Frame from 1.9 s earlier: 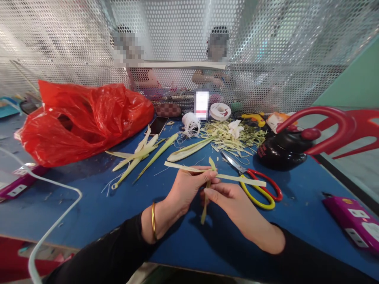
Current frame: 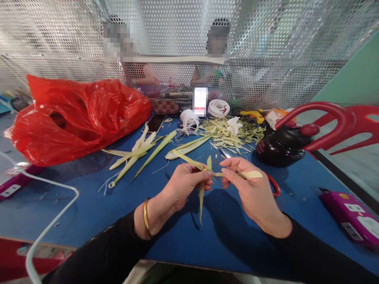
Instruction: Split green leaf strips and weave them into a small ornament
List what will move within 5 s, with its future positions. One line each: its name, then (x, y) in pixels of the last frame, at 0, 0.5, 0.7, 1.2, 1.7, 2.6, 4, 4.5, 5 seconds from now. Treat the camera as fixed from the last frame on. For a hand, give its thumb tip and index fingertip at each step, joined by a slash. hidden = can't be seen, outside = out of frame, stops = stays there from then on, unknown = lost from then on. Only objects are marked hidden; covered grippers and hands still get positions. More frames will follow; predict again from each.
woven green leaf strips: (210, 173) (215, 179) (215, 182) (216, 186) (216, 181) (218, 186) (221, 194) (220, 186) (219, 194)
left hand: (217, 172)/(213, 175) (217, 169)/(220, 182) (220, 174)/(220, 187) (226, 188)/(223, 196) (220, 173)/(220, 185) (221, 185)/(224, 192) (232, 199)/(227, 212) (225, 182)/(223, 196) (228, 200)/(219, 212)

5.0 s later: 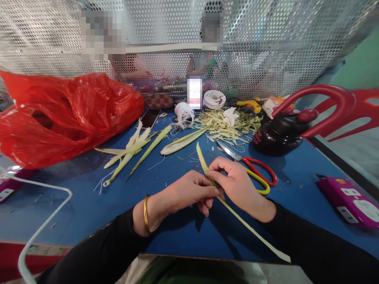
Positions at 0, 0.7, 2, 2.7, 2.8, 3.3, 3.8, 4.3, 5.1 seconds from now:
woven green leaf strips: (214, 187) (210, 171) (207, 160) (204, 160) (204, 160) (203, 159) (204, 166) (204, 161) (212, 172)
left hand: (224, 192)/(215, 205) (215, 165)/(213, 177) (213, 165)/(215, 163) (209, 163)/(207, 159) (209, 163)/(207, 158) (209, 161)/(204, 158) (213, 166)/(206, 173) (206, 162)/(207, 164) (221, 175)/(215, 179)
right hand: (207, 171)/(213, 179) (212, 162)/(215, 173) (203, 173)/(203, 181) (205, 178)/(210, 190) (205, 178)/(210, 191) (215, 157)/(215, 162) (216, 159)/(218, 168) (238, 141)/(238, 140) (212, 163)/(217, 172)

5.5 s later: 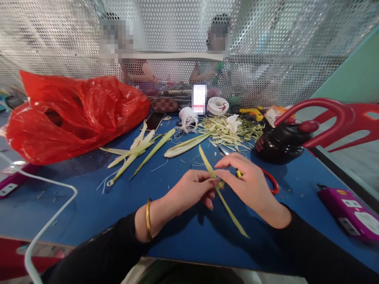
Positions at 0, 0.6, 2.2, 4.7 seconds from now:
woven green leaf strips: (217, 181) (218, 188) (206, 167) (198, 161)
left hand: (221, 181)/(219, 191) (230, 197)/(226, 205) (210, 165)/(212, 171) (196, 159)/(203, 159)
right hand: (218, 169)/(223, 174) (213, 175)/(219, 184) (213, 172)/(217, 184) unknown

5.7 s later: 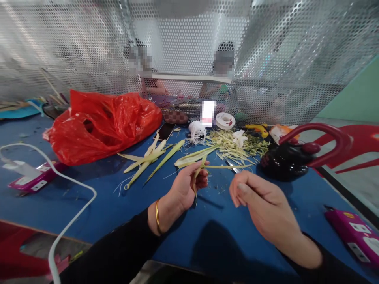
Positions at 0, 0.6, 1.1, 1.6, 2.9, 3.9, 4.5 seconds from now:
woven green leaf strips: (203, 166) (214, 174) (216, 177) (223, 188) (220, 182) (224, 198) (208, 177)
left hand: (201, 163)/(207, 163) (219, 173)/(218, 177) (219, 172)/(219, 181) (228, 187)/(228, 195) (219, 180)/(222, 187) (231, 199)/(229, 211) (210, 168)/(215, 171)
right hand: (234, 181)/(240, 200) (225, 181)/(222, 186) (228, 173)/(222, 186) (224, 177)/(228, 187) (220, 185)/(224, 194) (221, 189)/(222, 193) (215, 197)/(210, 199)

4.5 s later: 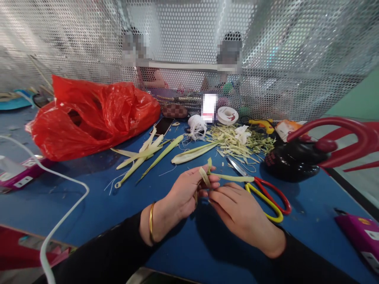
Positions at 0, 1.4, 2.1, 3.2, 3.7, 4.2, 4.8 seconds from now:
woven green leaf strips: (207, 176) (215, 182) (219, 179) (220, 178) (222, 183) (218, 179) (216, 177)
left hand: (209, 166)/(215, 169) (221, 176)/(224, 184) (226, 180)/(222, 186) (223, 181)/(221, 189) (231, 191)/(225, 195) (222, 180)/(220, 180) (219, 176)/(216, 178)
right hand: (214, 199)/(208, 201) (226, 185)/(223, 183) (225, 181)/(224, 181) (228, 182)/(223, 183) (225, 180)/(230, 187) (225, 178)/(225, 185) (236, 178)/(232, 172)

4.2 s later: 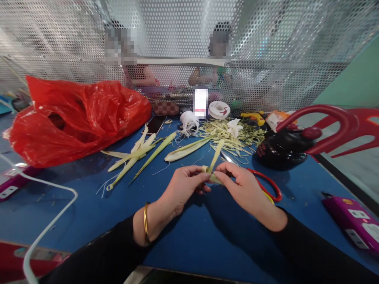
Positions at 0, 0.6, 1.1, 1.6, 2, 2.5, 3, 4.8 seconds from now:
woven green leaf strips: (210, 174) (208, 172) (211, 175) (214, 179) (216, 185) (221, 193) (219, 191) (203, 174)
left hand: (213, 174)/(212, 175) (210, 171)/(208, 173) (213, 175)/(212, 177) (212, 180)/(215, 181) (212, 187)/(215, 194) (217, 198)/(217, 206) (225, 193)/(222, 202) (208, 167)/(210, 174)
right hand: (217, 172)/(217, 179) (226, 172)/(222, 166) (224, 168)/(225, 174) (216, 176)/(218, 179) (217, 179)/(218, 183) (228, 165)/(229, 170) (226, 170)/(225, 173) (311, 92)/(312, 92)

